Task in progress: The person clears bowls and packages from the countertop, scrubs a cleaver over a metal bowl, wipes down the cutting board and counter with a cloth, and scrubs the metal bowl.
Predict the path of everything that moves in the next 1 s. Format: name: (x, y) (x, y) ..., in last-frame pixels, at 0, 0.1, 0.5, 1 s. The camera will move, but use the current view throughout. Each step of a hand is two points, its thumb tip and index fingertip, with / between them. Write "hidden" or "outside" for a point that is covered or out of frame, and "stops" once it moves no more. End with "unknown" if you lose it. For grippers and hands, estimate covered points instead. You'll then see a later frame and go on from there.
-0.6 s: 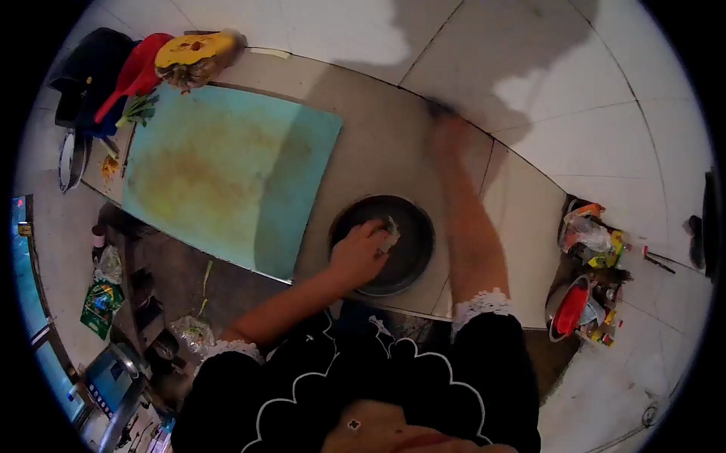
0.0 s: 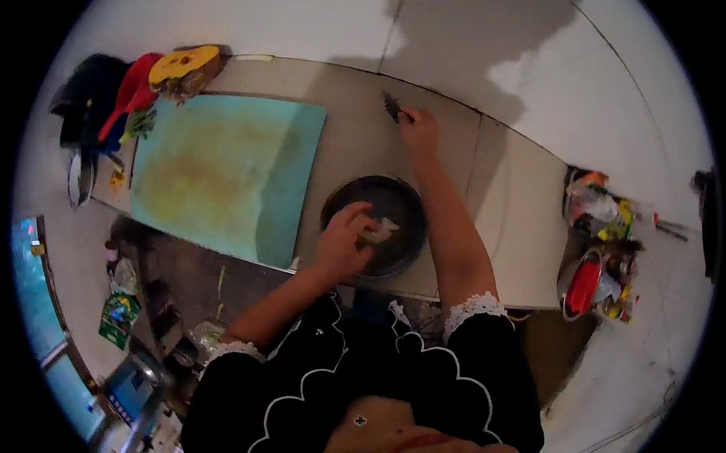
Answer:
small pale cloth: (381, 231) (369, 228) (371, 220) (378, 219)
dark scouring pad: (391, 106) (411, 151) (397, 243) hidden
left hand: (367, 243)/(370, 224) (364, 241)/(365, 221) (384, 224)/(379, 215) (392, 214)/(382, 221)
right hand: (405, 117)/(407, 111) (417, 161)/(420, 152) (392, 246)/(397, 230) (383, 244)/(387, 227)

